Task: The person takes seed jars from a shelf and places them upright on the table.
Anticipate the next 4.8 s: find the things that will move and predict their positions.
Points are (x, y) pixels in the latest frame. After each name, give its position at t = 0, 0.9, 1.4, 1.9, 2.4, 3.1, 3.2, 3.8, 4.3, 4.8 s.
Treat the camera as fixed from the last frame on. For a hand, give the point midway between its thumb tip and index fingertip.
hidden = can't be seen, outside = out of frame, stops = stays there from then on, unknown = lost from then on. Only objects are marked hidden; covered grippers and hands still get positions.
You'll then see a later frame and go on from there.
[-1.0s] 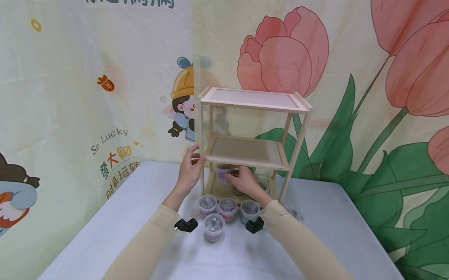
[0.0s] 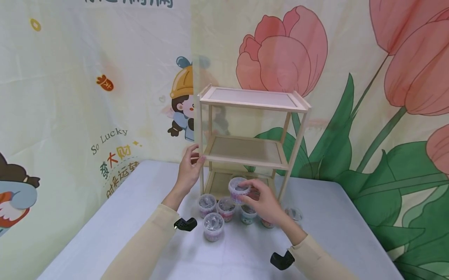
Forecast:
clear seed jar with purple label: (239, 190) (241, 216) (237, 223) (235, 227) stops
right hand: (237, 193) (239, 221) (235, 229) (234, 233) (237, 233) (251, 207) (249, 200) (238, 181) (235, 185) (232, 184)

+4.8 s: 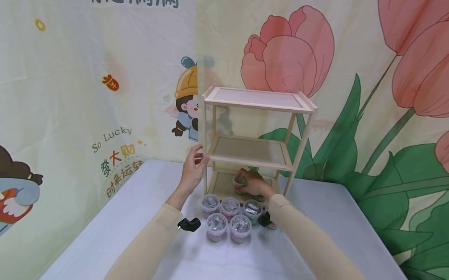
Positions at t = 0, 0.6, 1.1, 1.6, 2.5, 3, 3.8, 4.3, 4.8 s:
clear seed jar with red label: (241, 184) (240, 177) (244, 183) (256, 191) (270, 209) (269, 221) (266, 232) stops
right hand: (235, 184) (234, 178) (239, 184) (252, 192) (267, 211) (264, 224) (262, 235) stops

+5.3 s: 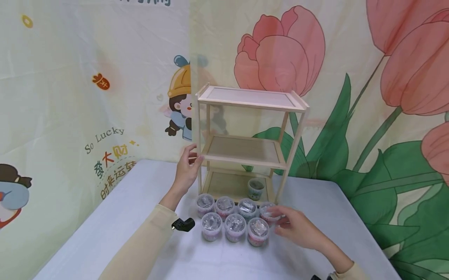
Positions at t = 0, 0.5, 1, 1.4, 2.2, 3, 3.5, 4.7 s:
clear seed jar with teal label: (256, 188) (256, 188) (256, 188) (255, 189) (255, 188) (255, 184) (257, 185) (289, 208)
right hand: (269, 222) (262, 194) (253, 184) (252, 187) (253, 191) (252, 183) (254, 186) (285, 210)

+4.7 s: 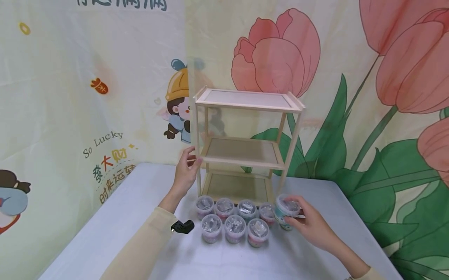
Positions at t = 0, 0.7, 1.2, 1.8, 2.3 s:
clear seed jar with teal label: (288, 208) (290, 226) (285, 233) stops
right hand: (283, 210) (286, 228) (282, 236) stops

